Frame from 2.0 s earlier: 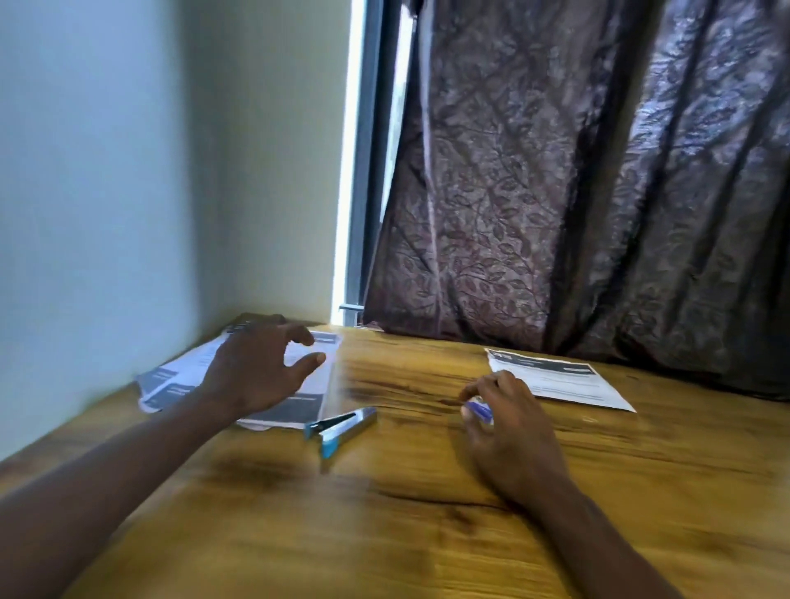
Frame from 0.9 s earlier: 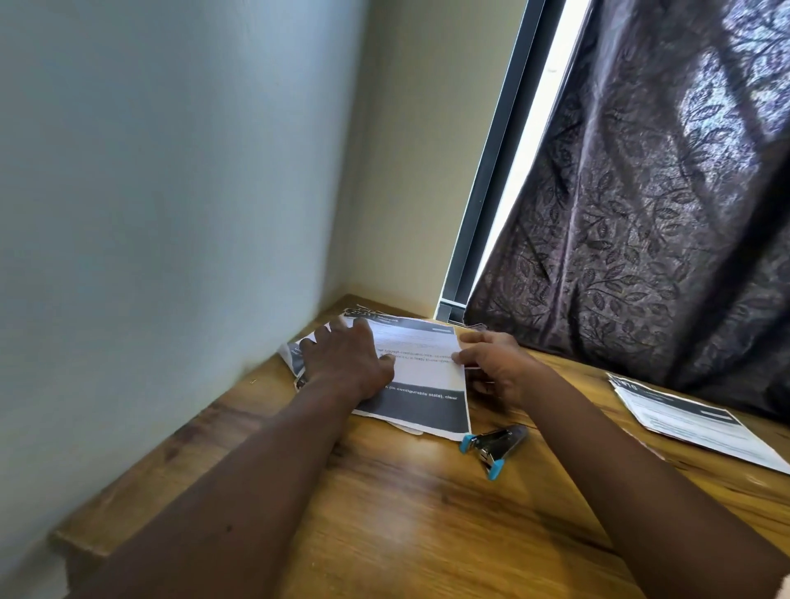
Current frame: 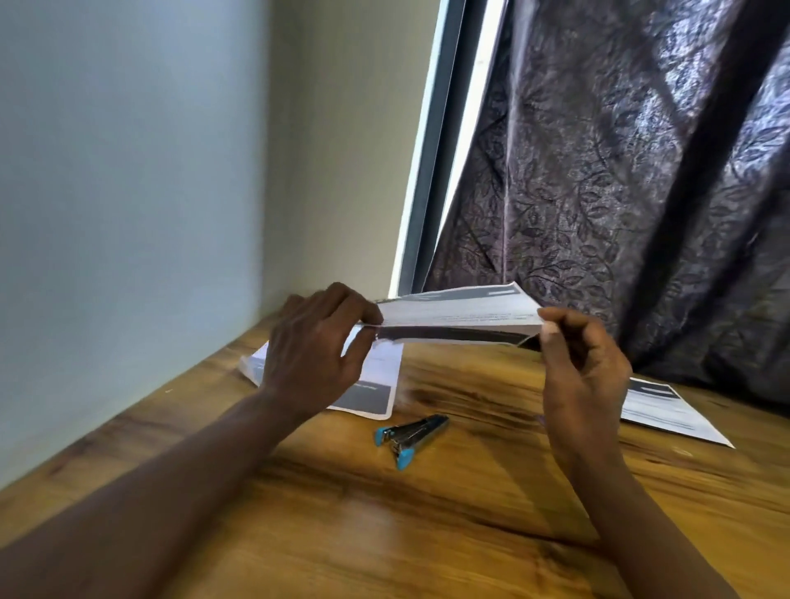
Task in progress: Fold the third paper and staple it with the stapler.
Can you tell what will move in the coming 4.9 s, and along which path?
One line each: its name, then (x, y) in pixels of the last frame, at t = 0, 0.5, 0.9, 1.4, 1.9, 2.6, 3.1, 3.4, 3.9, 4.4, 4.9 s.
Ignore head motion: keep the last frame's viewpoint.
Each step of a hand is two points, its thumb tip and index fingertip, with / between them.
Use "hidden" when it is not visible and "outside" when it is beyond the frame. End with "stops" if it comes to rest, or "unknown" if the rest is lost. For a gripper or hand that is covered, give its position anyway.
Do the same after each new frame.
printed paper sheet numbered 2731: (457, 316) (536, 413) (544, 502) (508, 479) (533, 501) (546, 508) (522, 491) (529, 496) (539, 499) (524, 501) (538, 499)
left hand: (371, 328)/(369, 322) (464, 422)/(456, 407) (498, 519)/(472, 494) (618, 548)/(619, 474) (554, 539)/(512, 438) (557, 542)/(507, 437) (523, 499)/(501, 432) (525, 500)/(502, 432) (526, 501)/(502, 434) (567, 535)/(545, 491) (541, 528)/(516, 532)
right hand: (548, 323)/(541, 312) (586, 390)/(599, 373) (600, 472)/(599, 461) (582, 489)/(571, 464) (582, 471)/(566, 450) (670, 556)/(671, 508) (535, 537)/(547, 536) (565, 547)/(581, 551) outside (532, 470)/(527, 451) (539, 467)/(536, 449)

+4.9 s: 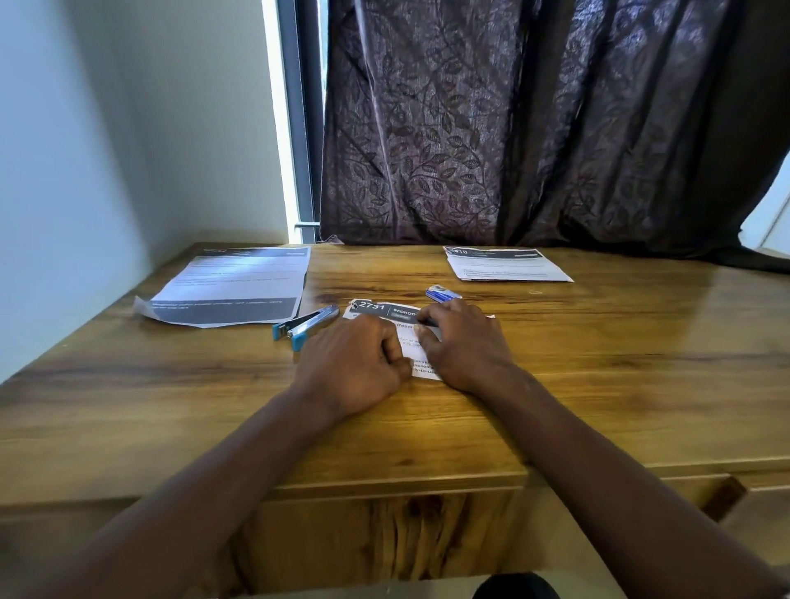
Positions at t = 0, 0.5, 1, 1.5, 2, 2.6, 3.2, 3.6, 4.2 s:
printed paper sheet numbered 2731: (412, 342) (408, 342) (404, 344) (401, 343) (395, 348) (379, 326) (399, 319) (397, 323) (397, 328)
small metal stapler with blue tips: (305, 325) (305, 325) (305, 325) (305, 325) (305, 325) (305, 325) (304, 322) (296, 247) (317, 253)
left hand: (411, 358)/(392, 364) (364, 345)/(349, 355) (322, 348)/(309, 352) (397, 314)/(381, 279) (398, 318)/(378, 302) (379, 288)/(369, 242) (334, 323)/(326, 308) (298, 240)/(307, 248) (318, 248)/(321, 248)
right hand: (416, 322)/(418, 313) (414, 323)/(417, 311) (415, 322)/(417, 313) (415, 322)/(414, 311) (412, 324)/(410, 309) (372, 261)/(383, 287) (383, 262)/(386, 273) (364, 272)/(372, 274) (356, 279)/(361, 276)

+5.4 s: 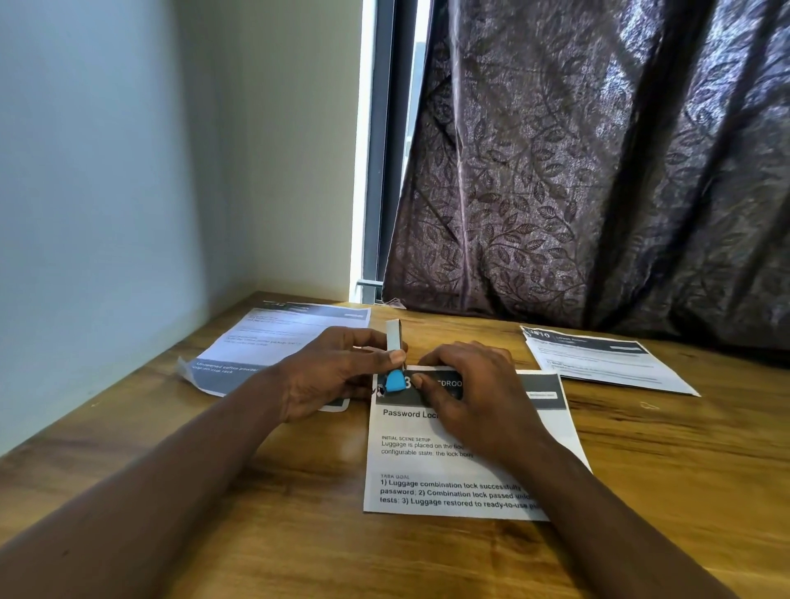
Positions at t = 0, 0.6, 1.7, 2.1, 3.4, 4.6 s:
printed paper sheet numbered 2731: (467, 445) (463, 450) (458, 434) (478, 418) (619, 351) (585, 354)
small metal stapler with blue tips: (395, 356) (397, 360) (374, 374) (359, 402) stops
left hand: (402, 356)/(404, 351) (407, 359)/(409, 352) (393, 368)/(378, 360) (403, 349)/(402, 369) (545, 334)/(539, 337) (257, 329)/(228, 316)
right hand: (413, 374)/(416, 363) (425, 373)/(415, 345) (448, 350)/(433, 343) (468, 335)/(456, 325) (624, 394)/(636, 385) (395, 359)/(391, 347)

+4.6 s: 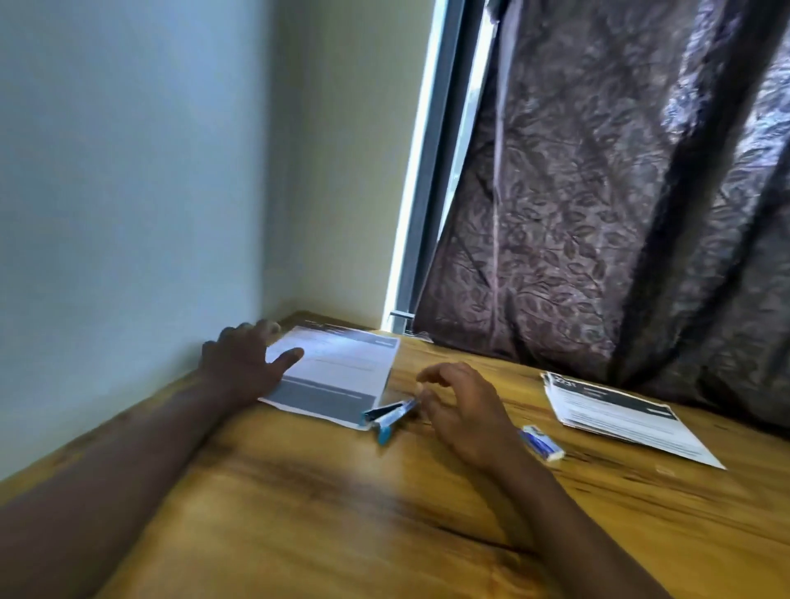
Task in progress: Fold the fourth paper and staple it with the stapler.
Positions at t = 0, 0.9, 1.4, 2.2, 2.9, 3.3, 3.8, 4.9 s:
printed paper sheet numbered 1342: (331, 371) (337, 372) (352, 313) (338, 372) (339, 364) (340, 364) (352, 364) (348, 374)
left hand: (300, 347)/(277, 332) (271, 336)/(270, 305) (285, 302)/(281, 286) (291, 375)/(288, 369) (289, 379)/(306, 379) (255, 370)/(261, 374) (325, 388)/(333, 372) (325, 346)/(320, 332)
right hand: (417, 390)/(415, 378) (388, 351)/(392, 325) (407, 312)/(406, 302) (359, 384)/(359, 381) (347, 390)/(348, 386) (349, 393)/(348, 390) (372, 396)/(356, 373) (388, 403)/(360, 379)

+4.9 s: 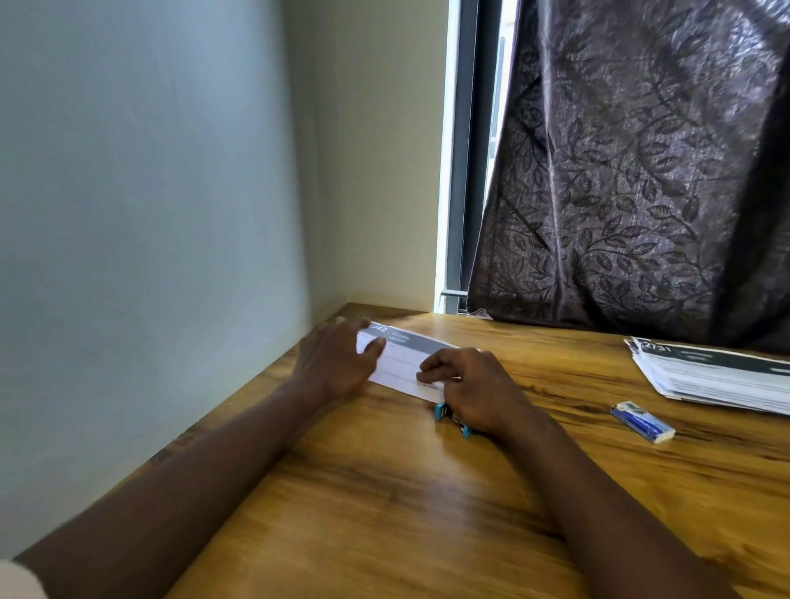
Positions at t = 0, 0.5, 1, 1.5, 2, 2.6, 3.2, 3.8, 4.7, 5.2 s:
printed paper sheet numbered 1342: (407, 362) (394, 355) (432, 309) (538, 366) (559, 386) (487, 415) (451, 444) (446, 443) (454, 454) (453, 452)
small metal stapler with blue tips: (452, 417) (452, 417) (452, 417) (452, 417) (449, 400) (377, 364) (374, 328) (386, 345) (385, 355) (393, 357)
left hand: (381, 336)/(373, 322) (358, 326)/(348, 318) (371, 287)/(381, 276) (425, 322)/(442, 329) (479, 401)/(459, 381) (372, 371)/(373, 365) (379, 331)/(386, 330) (392, 342)/(397, 359) (392, 350)/(393, 364) (398, 359)/(399, 368)
right hand: (457, 390)/(422, 367) (447, 385)/(420, 367) (484, 292)/(497, 239) (525, 287)/(527, 301) (556, 303)/(553, 321) (470, 334)/(474, 340) (421, 375)/(420, 373) (411, 374)/(408, 365) (396, 390)/(396, 389) (401, 387)/(403, 381)

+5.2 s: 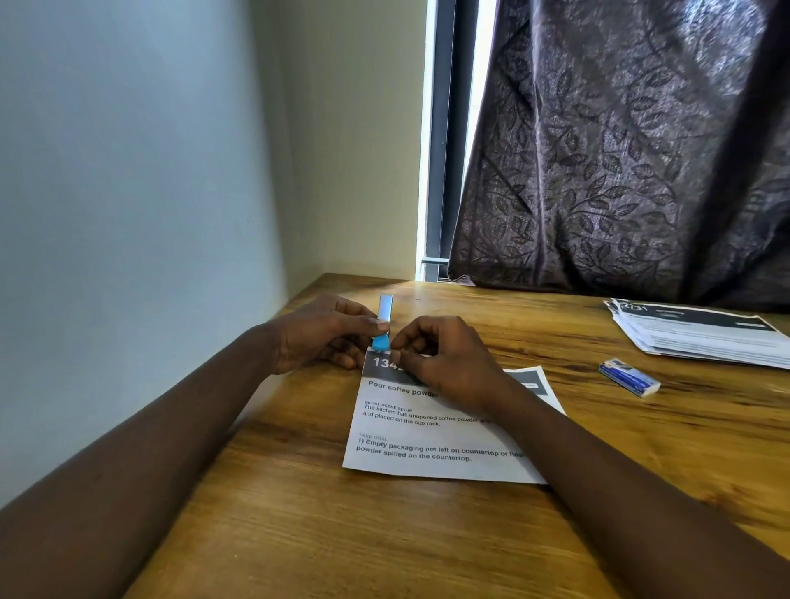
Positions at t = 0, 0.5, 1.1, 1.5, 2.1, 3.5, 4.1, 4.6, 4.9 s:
printed paper sheet numbered 1342: (447, 417) (445, 415) (446, 404) (452, 399) (488, 361) (723, 332) stops
small metal stapler with blue tips: (384, 324) (384, 321) (381, 302) (363, 328) hidden (370, 345) stops
left hand: (388, 326)/(388, 336) (388, 322)/(390, 331) (384, 301)/(385, 310) (382, 335)/(359, 332) (419, 337)/(427, 331) (698, 327)/(632, 312) (692, 347)/(650, 324) (502, 323)/(475, 294) (386, 359)/(374, 327)
right hand: (391, 355)/(393, 349) (397, 346)/(393, 337) (406, 335)/(395, 321) (412, 326)/(403, 316) (510, 284)/(509, 254) outside outside (632, 345)/(641, 325) (596, 369)/(627, 349)

